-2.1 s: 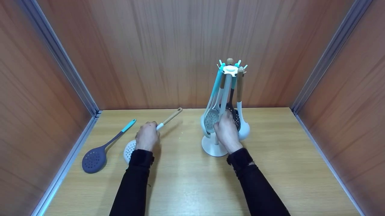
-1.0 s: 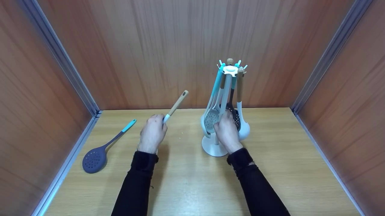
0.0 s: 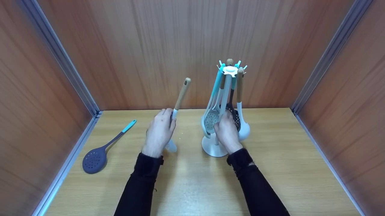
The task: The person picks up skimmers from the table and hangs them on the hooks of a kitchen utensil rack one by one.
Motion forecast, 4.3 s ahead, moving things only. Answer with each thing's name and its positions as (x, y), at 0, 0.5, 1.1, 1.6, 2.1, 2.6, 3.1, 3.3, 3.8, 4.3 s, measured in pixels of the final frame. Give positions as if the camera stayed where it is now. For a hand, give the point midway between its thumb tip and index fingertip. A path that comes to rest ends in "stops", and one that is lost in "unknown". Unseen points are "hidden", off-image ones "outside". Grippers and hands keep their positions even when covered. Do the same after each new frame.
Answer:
white skimmer with wooden handle: (174, 114) (179, 112) (185, 110) (193, 109) (199, 108) (203, 109) (205, 110) (206, 110) (208, 111) (209, 111)
left hand: (172, 116) (177, 113) (183, 111) (190, 111) (196, 111) (199, 112) (201, 113) (201, 113) (204, 112) (206, 112)

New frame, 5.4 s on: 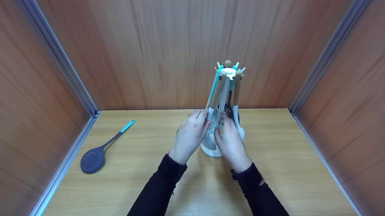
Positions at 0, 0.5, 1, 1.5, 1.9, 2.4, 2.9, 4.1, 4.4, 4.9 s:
left hand: (207, 116) (203, 118) (197, 121) (185, 122) (177, 123) (166, 124) (158, 125) (134, 130) (128, 132) (122, 135)
right hand: (218, 121) (216, 124) (212, 127) (208, 133) (204, 139) (199, 149) (193, 159) (189, 175) stops

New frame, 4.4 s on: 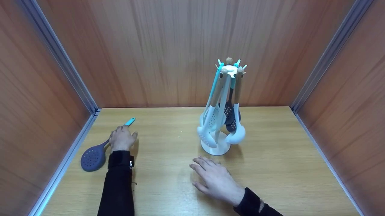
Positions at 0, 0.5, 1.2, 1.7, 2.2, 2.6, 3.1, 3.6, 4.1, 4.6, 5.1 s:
dark skimmer with turquoise handle: (111, 139) (111, 139) (112, 139) (114, 141) (117, 143) (121, 143) (124, 139) (128, 134) (136, 128) (144, 124) (150, 122)
left hand: (129, 130) (122, 133) (119, 134) (118, 138) (118, 142) (122, 141) (125, 136) (129, 132) (135, 125) (144, 121) (149, 119)
right hand: (189, 174) (189, 175) (188, 175) (188, 175) (188, 175) (188, 174) (189, 173) (190, 171) (191, 169) (192, 165) (192, 160)

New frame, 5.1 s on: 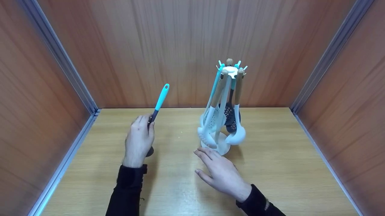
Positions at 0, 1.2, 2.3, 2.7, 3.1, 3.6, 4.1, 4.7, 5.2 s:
dark skimmer with turquoise handle: (150, 122) (168, 127) (193, 138) (199, 141) (203, 142) (206, 143) (214, 138) (218, 132) (223, 127)
left hand: (149, 119) (169, 123) (194, 136) (199, 141) (203, 142) (202, 142) (195, 136) (182, 126) (178, 123)
right hand: (192, 161) (195, 146) (201, 136) (203, 136) (204, 135) (207, 133) (212, 128) (217, 121) (222, 116)

